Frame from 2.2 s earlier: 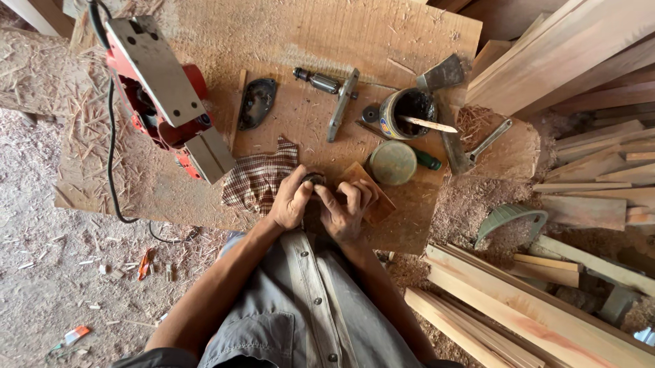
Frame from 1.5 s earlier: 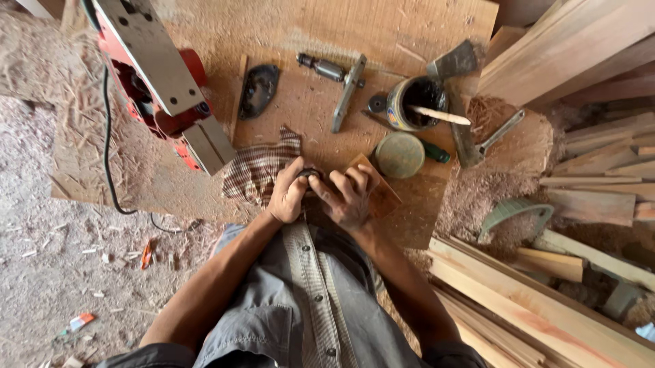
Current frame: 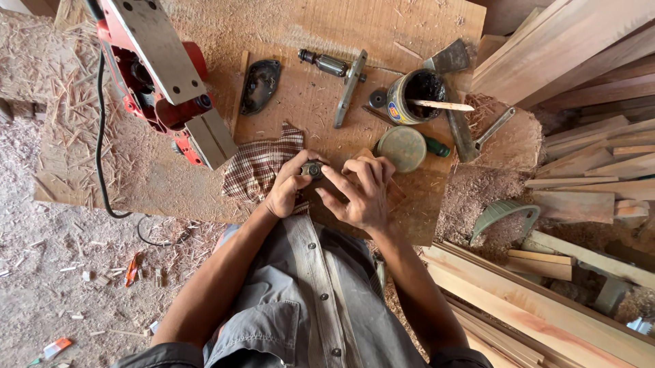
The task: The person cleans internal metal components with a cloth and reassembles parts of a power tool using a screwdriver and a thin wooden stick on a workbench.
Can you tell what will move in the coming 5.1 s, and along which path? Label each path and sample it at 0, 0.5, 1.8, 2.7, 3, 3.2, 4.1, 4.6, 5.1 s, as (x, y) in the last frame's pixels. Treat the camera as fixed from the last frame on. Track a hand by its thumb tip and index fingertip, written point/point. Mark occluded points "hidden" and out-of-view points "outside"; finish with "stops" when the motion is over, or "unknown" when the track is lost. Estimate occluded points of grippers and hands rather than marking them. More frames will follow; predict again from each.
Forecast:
metal cylindrical cutter drum: (312, 170) (314, 172) (318, 175) (282, 136) (285, 136) (281, 152) (260, 148) (288, 125) (298, 126)
plaid cloth: (260, 168) (260, 168) (260, 168) (276, 181) (276, 178) (293, 182) (299, 191) stops
metal side plate with motor rotor: (345, 80) (345, 80) (345, 80) (345, 80) (345, 80) (345, 80) (345, 80) (336, 75) (327, 91)
left hand: (305, 181)/(323, 163) (309, 187)/(324, 166) (313, 183)/(325, 169) (295, 128)/(269, 105) (299, 140)/(272, 98) (283, 168)/(266, 128) (283, 171)/(286, 152) (282, 122)/(284, 115) (283, 128)/(284, 117)
right hand: (318, 190)/(324, 167) (315, 186)/(313, 172) (325, 187)/(323, 178) (290, 186)/(295, 181) (296, 190)/(303, 192) (321, 184)/(328, 173) (341, 116)/(365, 85) (337, 70)/(361, 58) (338, 72)/(333, 58)

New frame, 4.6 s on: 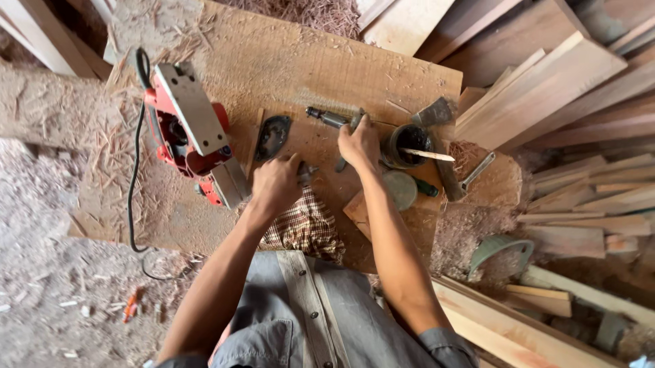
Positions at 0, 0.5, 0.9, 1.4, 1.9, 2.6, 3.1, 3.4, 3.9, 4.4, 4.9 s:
metal cylindrical cutter drum: (304, 175) (313, 176) (300, 188) (295, 187) (298, 172) (285, 172) stops
metal side plate with motor rotor: (344, 129) (338, 145) (337, 154) (345, 150) (357, 154) (276, 205) (293, 184) (290, 181) (314, 180) (278, 184) (292, 186)
green-handled screwdriver: (423, 186) (423, 186) (423, 186) (423, 186) (423, 186) (423, 186) (429, 195) (433, 202) (368, 260) (333, 270) (346, 265)
left hand: (299, 172)/(300, 166) (300, 177)/(301, 167) (293, 198)/(292, 183) (288, 199)/(289, 178) (294, 185)/(286, 151) (264, 193)/(293, 190) (273, 163)/(309, 155) (260, 162)/(306, 159) (277, 164)/(323, 157) (243, 177)/(286, 164) (257, 177)/(296, 166)
right hand: (346, 125)/(366, 115) (349, 131)/(343, 117) (352, 137)/(333, 122) (359, 138)/(363, 109) (370, 142)/(376, 116) (298, 196)/(303, 176) (423, 198)/(422, 178) (445, 217)/(448, 200) (375, 286)/(382, 259) (342, 294)/(349, 263) (353, 292)/(359, 261)

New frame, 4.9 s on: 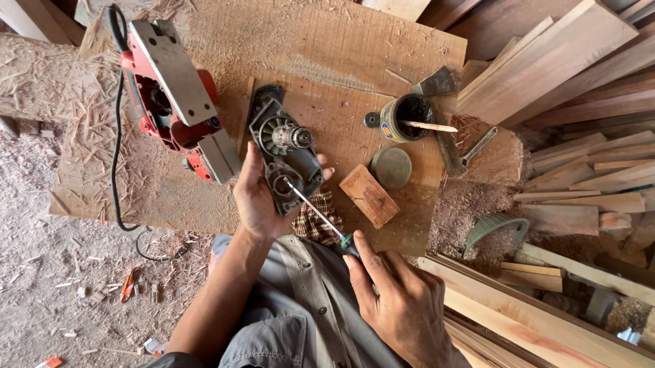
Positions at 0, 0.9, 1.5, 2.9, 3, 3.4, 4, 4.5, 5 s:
metal side plate with motor rotor: (286, 154) (322, 178) (341, 202) (313, 176) (301, 174) (254, 182) (306, 246) (307, 257) (297, 241)
green-handled screwdriver: (343, 238) (376, 221) (377, 242) (375, 244) (359, 246) (405, 208) (409, 162) hidden hidden
left hand: (247, 143)/(290, 131) (297, 149)/(342, 151) (335, 165)/(369, 191) (284, 175)/(286, 131) (277, 185)/(284, 140) (219, 181)/(251, 165) (279, 236)/(306, 222) (280, 253)/(301, 236) (283, 250)/(304, 225)
right hand: (349, 263)/(357, 231) (391, 241)/(389, 221) (412, 275)/(394, 245) (388, 260)/(381, 242) (376, 253)/(363, 249) (408, 222)/(414, 213) (407, 168)/(411, 162) (367, 152)/(369, 150) (378, 149)/(375, 154)

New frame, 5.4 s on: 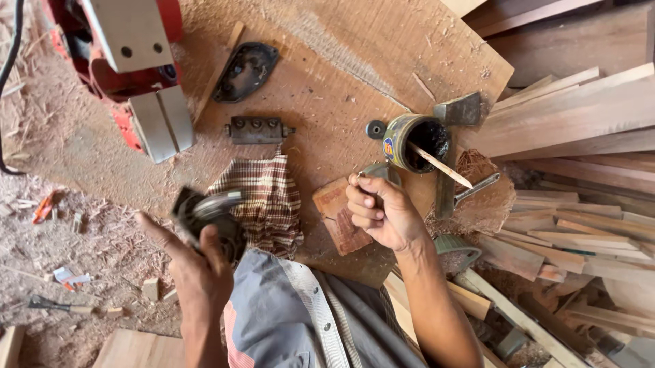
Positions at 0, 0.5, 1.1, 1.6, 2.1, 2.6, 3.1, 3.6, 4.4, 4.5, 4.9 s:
metal side plate with motor rotor: (212, 222) (252, 212) (255, 218) (258, 222) (256, 227) (244, 241) (267, 237) (241, 237) (176, 336) (194, 297) (110, 244)
tiny metal washer: (356, 179) (374, 194) (363, 198) (372, 198) (382, 213) hidden hidden hidden hidden hidden hidden
left hand: (206, 227)/(138, 220) (248, 226)/(188, 203) (250, 233)/(188, 207) (249, 234)/(192, 207) (246, 239)/(207, 205) (229, 250)/(211, 221) (248, 240)/(233, 201) (204, 247)/(206, 197) (132, 360)/(156, 304) (157, 311)/(176, 295) (54, 251)/(128, 246)
right hand: (365, 181)/(359, 186) (377, 195)/(372, 202) (378, 200)/(377, 195) (388, 204)/(394, 187) (383, 214)/(384, 202) (354, 238)/(353, 228) (321, 260)/(321, 248) (266, 266)/(259, 271) outside outside (141, 268)/(144, 280)

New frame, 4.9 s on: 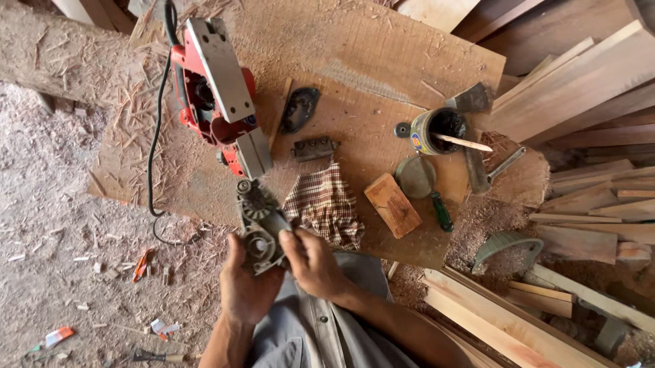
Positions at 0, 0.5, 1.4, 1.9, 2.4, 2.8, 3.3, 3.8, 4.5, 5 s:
metal cylindrical cutter drum: (313, 149) (313, 149) (353, 208) (330, 213) (331, 225) (332, 222) (333, 218) (318, 212) (331, 228) (341, 242)
metal side plate with motor rotor: (261, 225) (225, 215) (283, 180) (311, 173) (327, 186) (329, 183) (335, 178) (320, 170) (376, 227) (341, 198)
left hand: (229, 235)/(271, 226) (200, 226)/(212, 195) (254, 190)/(263, 152) (286, 196)/(289, 161) (295, 207)/(312, 172) (301, 201)/(313, 169) (311, 199)/(321, 167) (297, 189)/(274, 150) (368, 268)/(320, 175) (332, 224)/(309, 164)
right hand: (286, 235)/(284, 251) (330, 170)/(330, 161) (352, 228)/(352, 214) (327, 235)/(343, 206) (329, 243)/(335, 216) (331, 228)/(329, 217) (329, 224)/(326, 211) (340, 208)/(326, 232) (380, 233)/(337, 203) (374, 234)/(333, 252)

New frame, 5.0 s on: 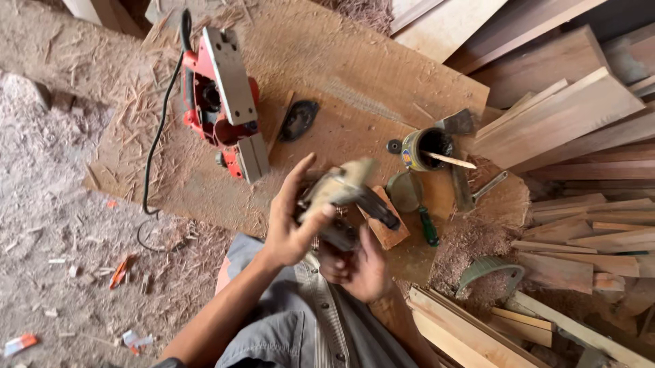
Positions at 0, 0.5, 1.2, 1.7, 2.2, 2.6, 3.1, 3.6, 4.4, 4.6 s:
metal cylindrical cutter drum: (338, 234) (317, 203) (299, 186) (301, 205) (321, 183) (329, 162) (334, 147) (334, 147) hidden hidden
metal side plate with motor rotor: (340, 190) (330, 164) (326, 159) (320, 184) (337, 162) (353, 150) (351, 129) (351, 129) (360, 127) (360, 129)
small dark round pulley: (394, 146) (394, 146) (394, 146) (394, 146) (394, 146) (394, 146) (387, 150) (378, 154) (392, 173) (400, 180)
left hand: (331, 208)/(312, 154) (308, 167)/(314, 158) (311, 151)/(331, 156) (301, 178)/(317, 181) (316, 156)/(336, 164) (308, 179)/(300, 164) (323, 172)/(310, 139) (331, 163)/(325, 142) (370, 149)/(347, 160) (366, 142)/(352, 155)
right hand: (370, 228)/(330, 244) (357, 234)/(348, 242) (372, 216)/(370, 209) (370, 153)/(358, 143) (342, 185)/(346, 172) (359, 159)/(359, 162) (376, 130)/(376, 135) (385, 161)/(381, 143) (404, 185)/(403, 166) (416, 190)/(414, 173)

